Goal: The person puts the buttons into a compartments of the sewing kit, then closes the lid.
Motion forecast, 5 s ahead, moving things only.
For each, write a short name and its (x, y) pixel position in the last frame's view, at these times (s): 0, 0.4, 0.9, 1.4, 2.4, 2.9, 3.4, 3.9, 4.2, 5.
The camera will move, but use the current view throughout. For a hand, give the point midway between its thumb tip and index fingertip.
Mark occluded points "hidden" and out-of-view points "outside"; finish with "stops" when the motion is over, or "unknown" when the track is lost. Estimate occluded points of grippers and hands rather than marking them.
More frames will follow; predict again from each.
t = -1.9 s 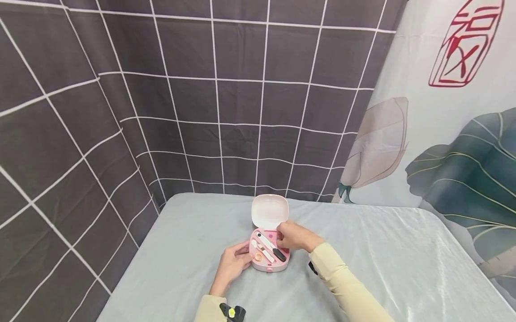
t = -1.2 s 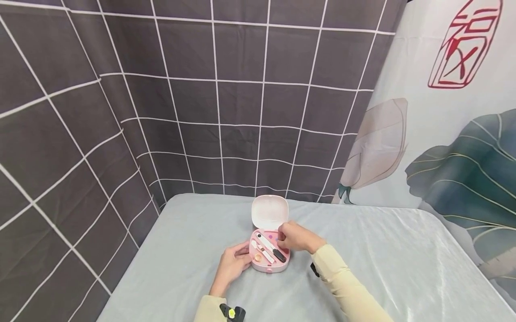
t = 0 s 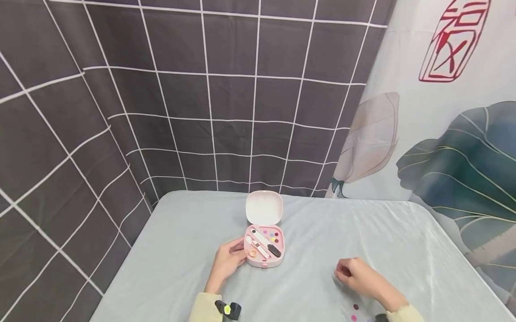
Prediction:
dark purple button: (356, 307) (356, 307) (356, 307) (354, 307) (329, 282) (298, 252) (277, 235) hidden hidden (269, 231)
right hand: (340, 278) (360, 305) (363, 317) (360, 315) (334, 288) (303, 255) (282, 240) (275, 235) (276, 234) (311, 256)

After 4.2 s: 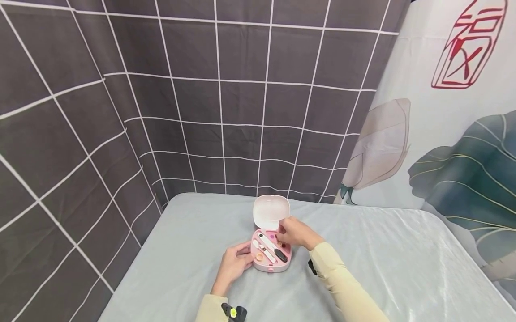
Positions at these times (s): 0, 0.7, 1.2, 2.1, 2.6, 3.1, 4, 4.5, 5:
bright pink button: outside outside outside hidden hidden hidden (314, 271) (296, 250) (284, 242)
right hand: (283, 238) (319, 262) (348, 291) unknown

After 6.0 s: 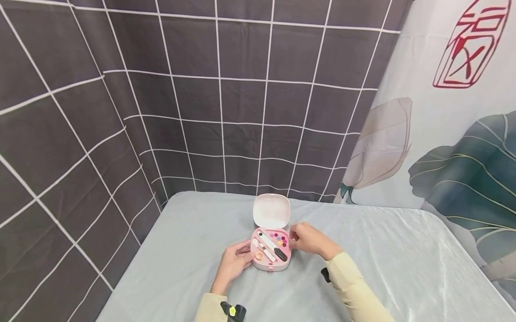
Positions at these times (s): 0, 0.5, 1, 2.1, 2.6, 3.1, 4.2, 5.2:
dark red button: hidden hidden hidden outside hidden hidden (302, 249) (287, 243)
right hand: (294, 245) (321, 265) (356, 294) unknown

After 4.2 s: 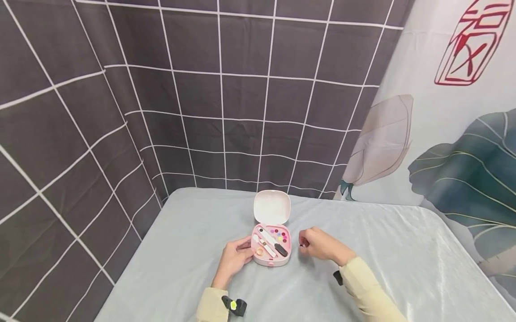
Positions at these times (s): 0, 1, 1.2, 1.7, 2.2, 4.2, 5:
dark red button: (302, 245) (288, 239) (288, 244) stops
brown button: hidden hidden hidden hidden outside outside (315, 255)
right hand: (305, 250) (291, 246) (294, 245) (326, 263) (363, 298) outside (320, 260)

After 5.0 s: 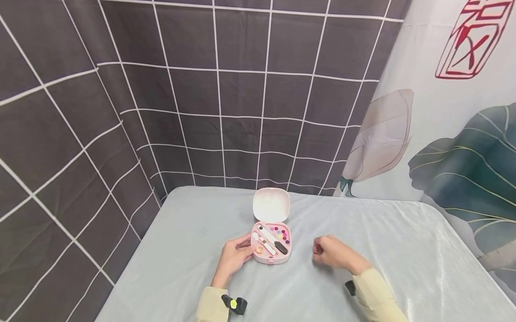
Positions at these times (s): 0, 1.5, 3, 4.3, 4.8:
brown button: (314, 253) (281, 227) stops
right hand: (320, 258) (286, 231) (344, 289) unknown

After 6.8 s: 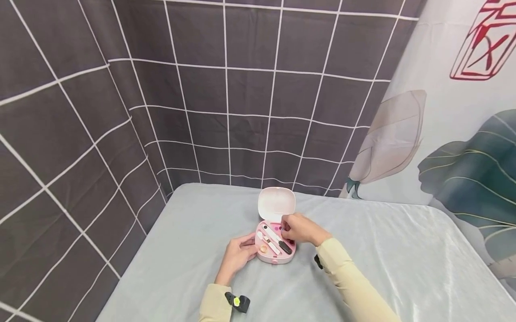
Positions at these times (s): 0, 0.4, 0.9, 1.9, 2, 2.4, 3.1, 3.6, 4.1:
left hand: (261, 242) (261, 242) (261, 243) (261, 242) (261, 242) (254, 226) (261, 198) (270, 196) (269, 209)
right hand: (286, 234) (284, 234) (283, 234) (305, 241) (306, 240) (305, 220) (299, 195) (292, 195) (292, 212)

